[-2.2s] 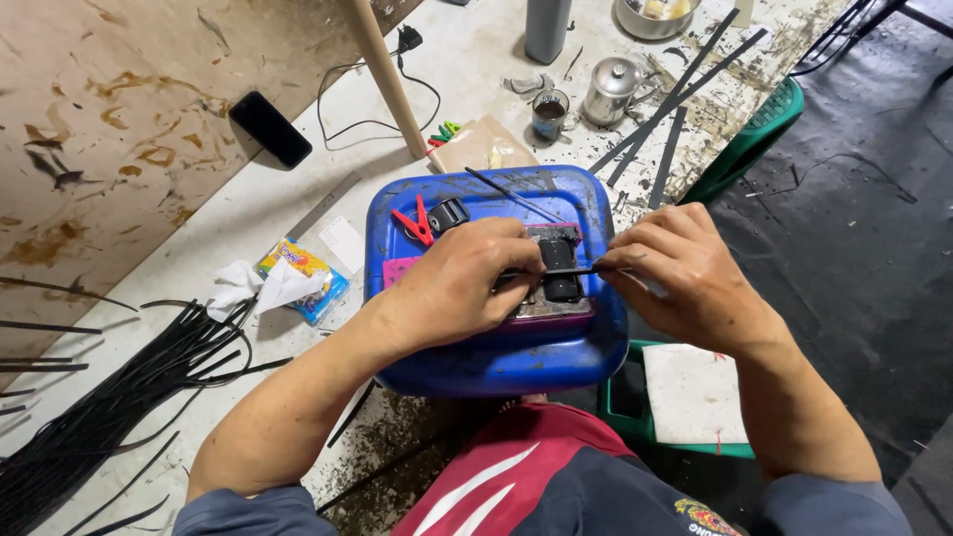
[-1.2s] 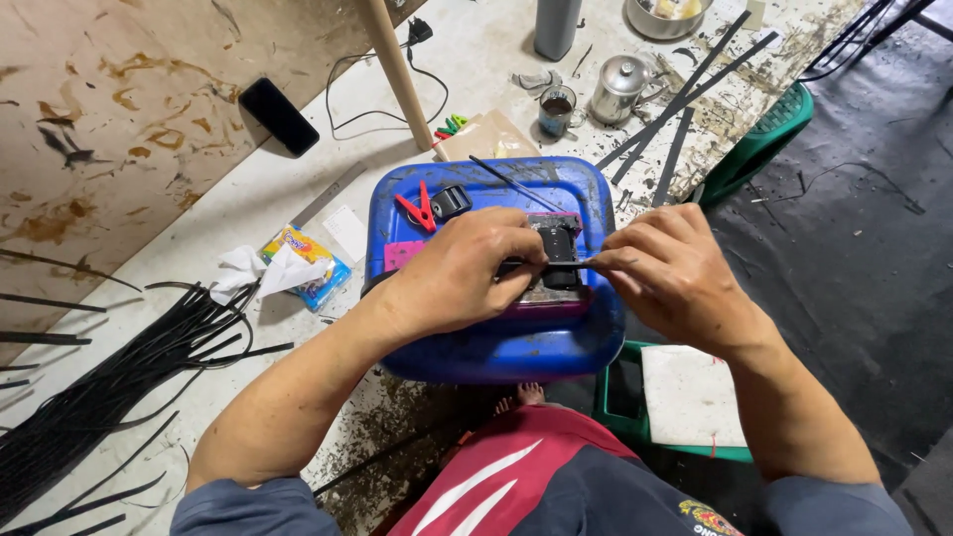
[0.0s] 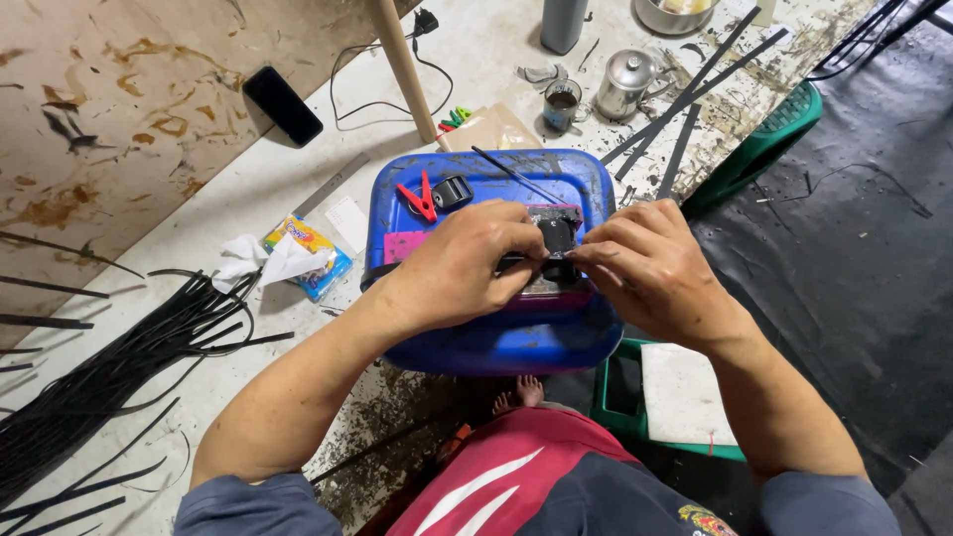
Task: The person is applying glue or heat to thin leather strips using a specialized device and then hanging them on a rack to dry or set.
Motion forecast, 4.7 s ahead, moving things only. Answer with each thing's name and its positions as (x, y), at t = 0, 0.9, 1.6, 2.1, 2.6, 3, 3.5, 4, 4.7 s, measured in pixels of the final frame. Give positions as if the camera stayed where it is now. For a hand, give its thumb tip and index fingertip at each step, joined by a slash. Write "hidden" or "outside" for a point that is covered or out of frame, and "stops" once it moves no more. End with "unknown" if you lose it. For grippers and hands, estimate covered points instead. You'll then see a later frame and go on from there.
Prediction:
thin black leather strip: (557, 256) (548, 253) (559, 255) (553, 248) (546, 236) (554, 239) stops
left hand: (530, 270)/(532, 269) (526, 262)/(529, 264) (529, 265)/(531, 265) (528, 255)/(533, 254) (523, 245)/(524, 245) stops
right hand: (581, 257)/(576, 258) (572, 252)/(570, 253) (591, 252)/(587, 255) (576, 242)/(576, 243) (571, 233)/(570, 239) (583, 236)/(582, 238) (601, 237)/(595, 239) (592, 239)/(589, 243) (601, 238)/(598, 241)

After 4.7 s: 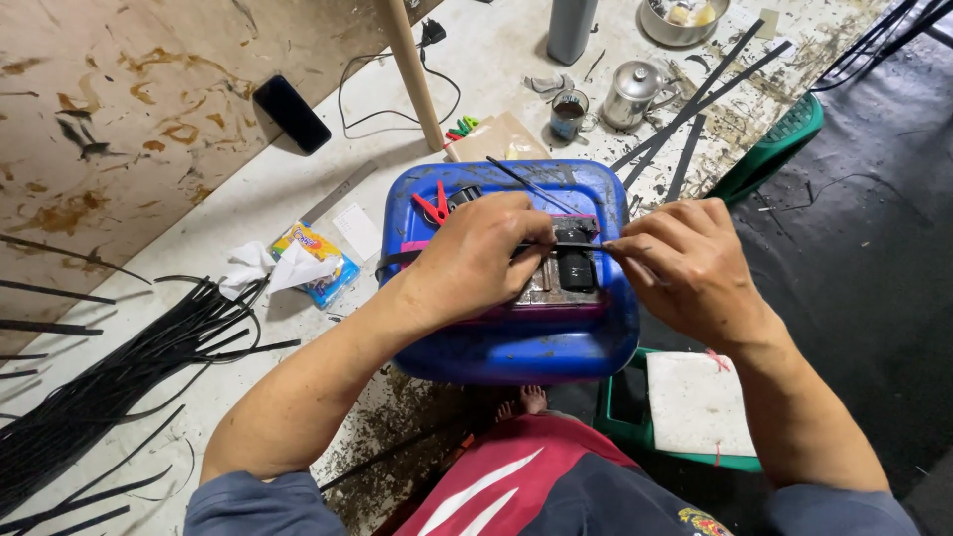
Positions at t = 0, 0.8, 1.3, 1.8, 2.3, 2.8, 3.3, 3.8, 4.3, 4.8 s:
right hand: (617, 248)/(615, 251) (614, 248)/(611, 249) (631, 255)/(626, 253) (593, 245)/(590, 248) (592, 244)/(586, 248) (626, 252)/(620, 247) (634, 250)/(630, 250) (593, 244)/(592, 243) (632, 255)/(629, 252) (615, 252)/(611, 252)

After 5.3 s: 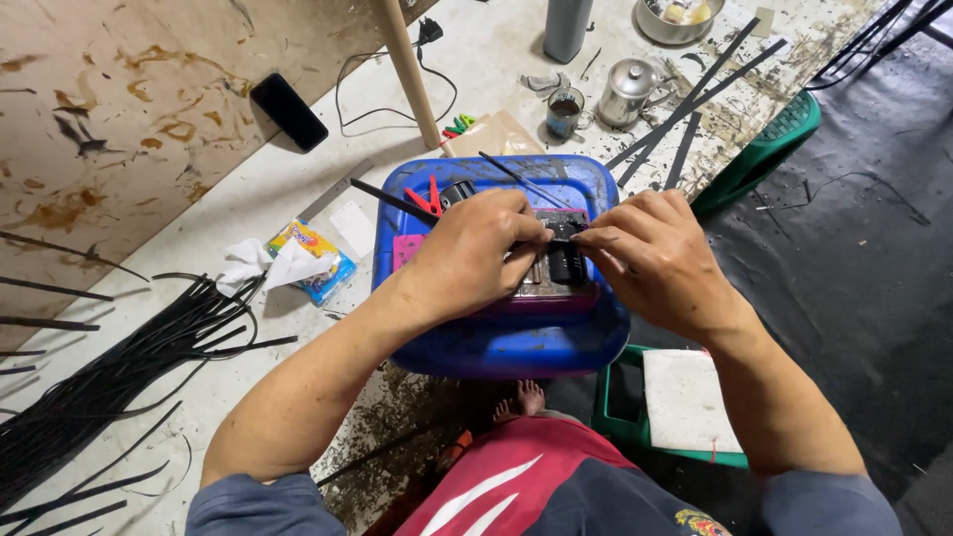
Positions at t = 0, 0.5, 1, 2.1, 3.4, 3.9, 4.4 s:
thin black leather strip: (561, 243) (568, 243) (581, 245) (547, 229) (557, 229) (579, 234) (571, 232)
left hand: (537, 246)/(543, 252) (537, 245)/(543, 252) (535, 242)/(542, 249) (519, 233)/(527, 225) (536, 233)/(545, 239) (533, 233)/(543, 235) (528, 230)/(537, 243)
right hand: (585, 241)/(584, 242) (598, 246)/(593, 242) (626, 258)/(623, 253) (572, 229)/(567, 229) (580, 231)/(577, 229) (609, 240)/(607, 235) (611, 233)/(602, 232)

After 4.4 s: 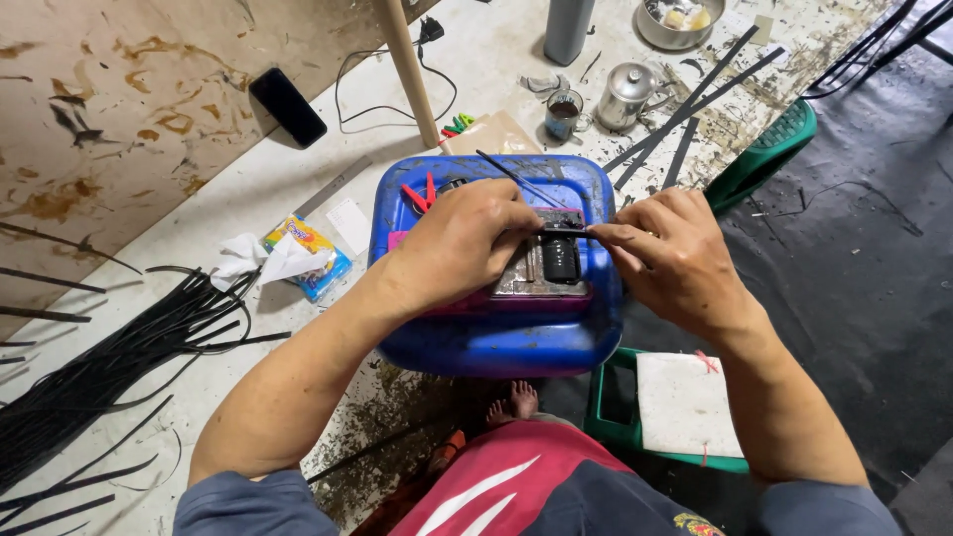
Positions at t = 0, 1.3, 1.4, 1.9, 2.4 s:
thin black leather strip: (566, 232) (626, 238) (626, 238) (627, 264) (605, 369)
left hand: (523, 229)/(532, 242) (546, 245)/(597, 232) (544, 246)/(598, 230) (578, 284)/(563, 289) (575, 362)/(563, 389)
right hand: (606, 234)/(596, 233) (677, 241)/(669, 241) (679, 242)/(672, 243) (683, 286)/(676, 281) (646, 388)/(641, 386)

